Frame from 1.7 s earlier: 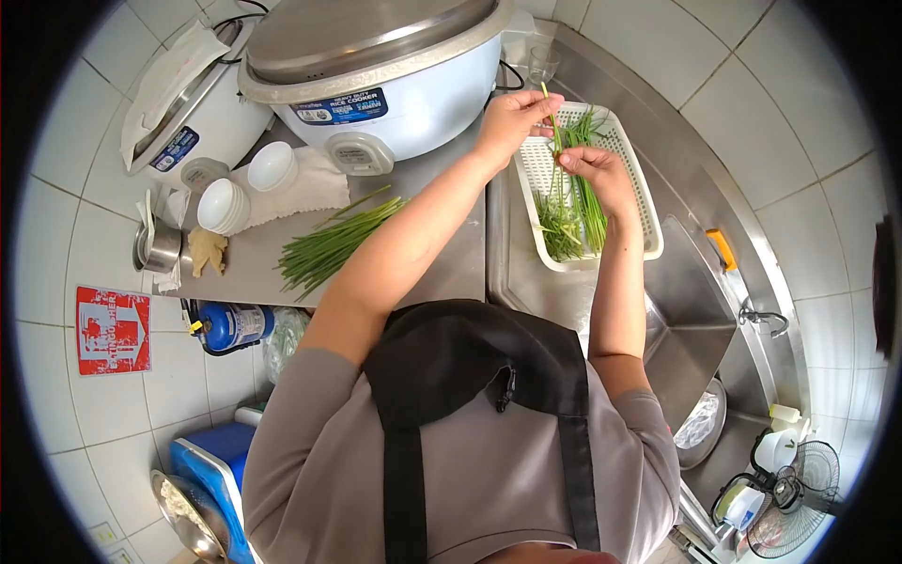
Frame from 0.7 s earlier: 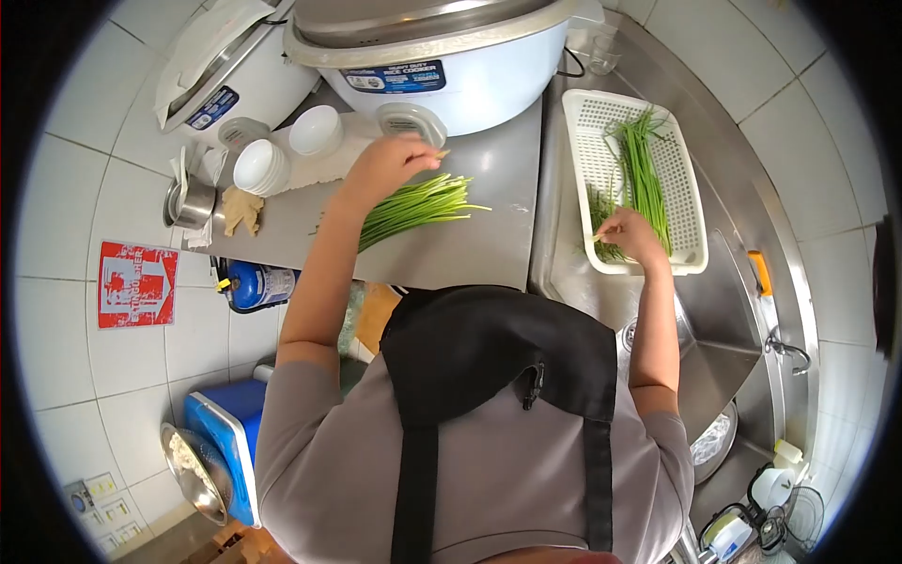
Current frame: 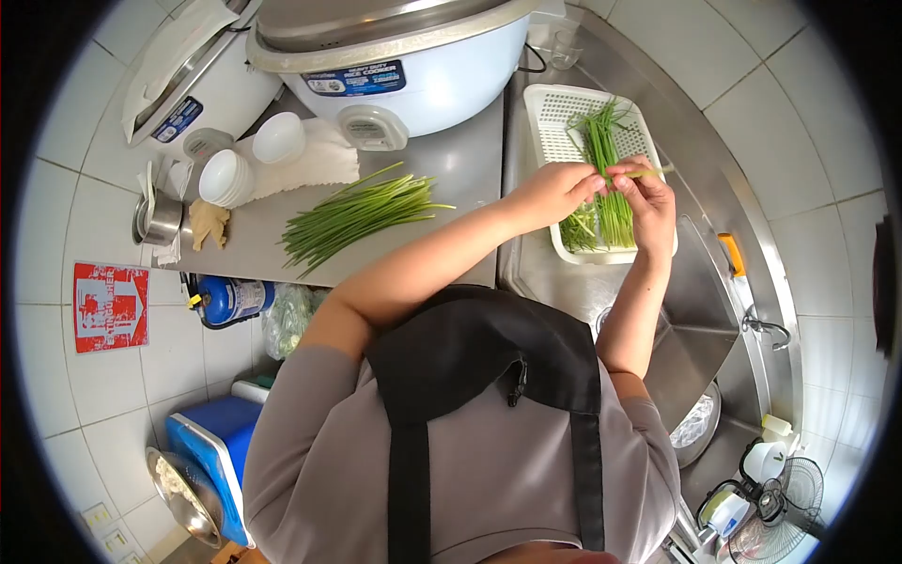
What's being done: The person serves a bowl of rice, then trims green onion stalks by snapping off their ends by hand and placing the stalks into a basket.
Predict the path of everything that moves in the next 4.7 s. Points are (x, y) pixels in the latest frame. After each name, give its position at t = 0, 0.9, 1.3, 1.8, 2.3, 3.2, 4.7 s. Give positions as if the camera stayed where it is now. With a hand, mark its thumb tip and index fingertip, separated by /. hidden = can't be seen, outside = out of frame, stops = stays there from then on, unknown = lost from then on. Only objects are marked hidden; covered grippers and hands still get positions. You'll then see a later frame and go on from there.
green onion stalk: (615, 178) (583, 211) hidden hidden hidden hidden hidden
green onion stalk: hidden hidden (594, 179) (657, 142) (598, 133) (556, 176) hidden
left hand: (598, 179)/(597, 177) (570, 213)/(580, 201) (575, 225)/(578, 212) (599, 195)/(600, 191) (576, 100)/(590, 107) (536, 208)/(554, 196) (578, 135)/(589, 151)
right hand: (618, 173)/(612, 169) (601, 211)/(602, 214) (592, 176)/(605, 172) (657, 137)/(654, 138) (643, 176)/(642, 170) (607, 129)/(599, 123) (596, 174)/(591, 171)

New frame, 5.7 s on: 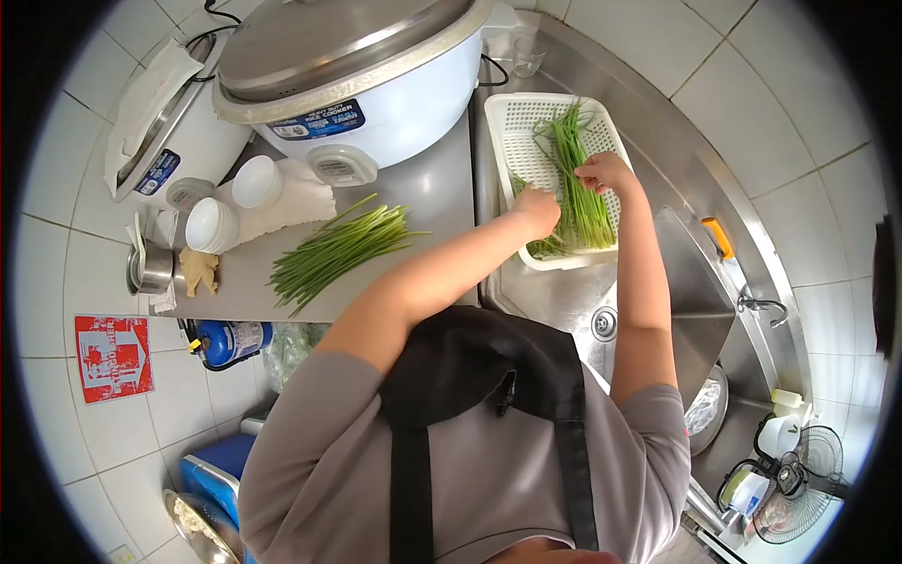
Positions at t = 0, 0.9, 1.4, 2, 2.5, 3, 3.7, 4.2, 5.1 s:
green onion stalk: hidden (596, 141) (563, 141) (569, 156) (528, 115) (535, 120) (542, 166) (539, 165) (511, 174)
green onion stalk: (581, 176) (609, 151) (646, 181) (612, 170) (557, 194) (572, 193) (579, 153) (578, 153) (547, 138)
left hand: (542, 222)/(541, 216) (605, 138)/(598, 138) (569, 121)/(563, 125) (582, 107)/(588, 121) (509, 20)/(533, 29) (510, 31)/(540, 42) (576, 167)/(565, 168) (593, 164)/(579, 162) (573, 91)/(582, 97)
right hand: (575, 169)/(583, 173) (613, 135)/(610, 124) (650, 141)/(646, 130) (615, 127)/(616, 133) (543, 181)/(545, 189) (577, 161)/(570, 164) (617, 153)/(620, 139) (631, 154)/(630, 141) (570, 178)/(560, 167)

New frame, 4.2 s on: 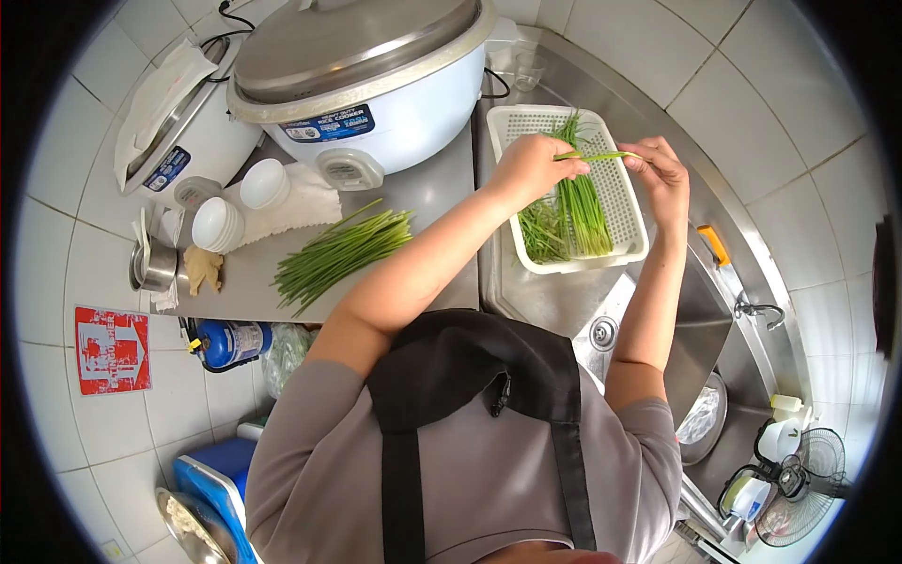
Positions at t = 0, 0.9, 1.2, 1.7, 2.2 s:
green onion stalk: (538, 169) (512, 175) (490, 151) (288, 161) (336, 231)
green onion stalk: (575, 158) (545, 142) (507, 103) (302, 126) (344, 225)
left hand: (589, 168)/(576, 167) (569, 98)/(578, 105) (496, 48)/(517, 53) (266, 115)/(297, 102) (369, 218)/(365, 203)
right hand: (624, 158)/(623, 146) (567, 181)/(558, 172) (528, 200)/(525, 203) (575, 176)/(560, 169) (582, 184)/(577, 182)

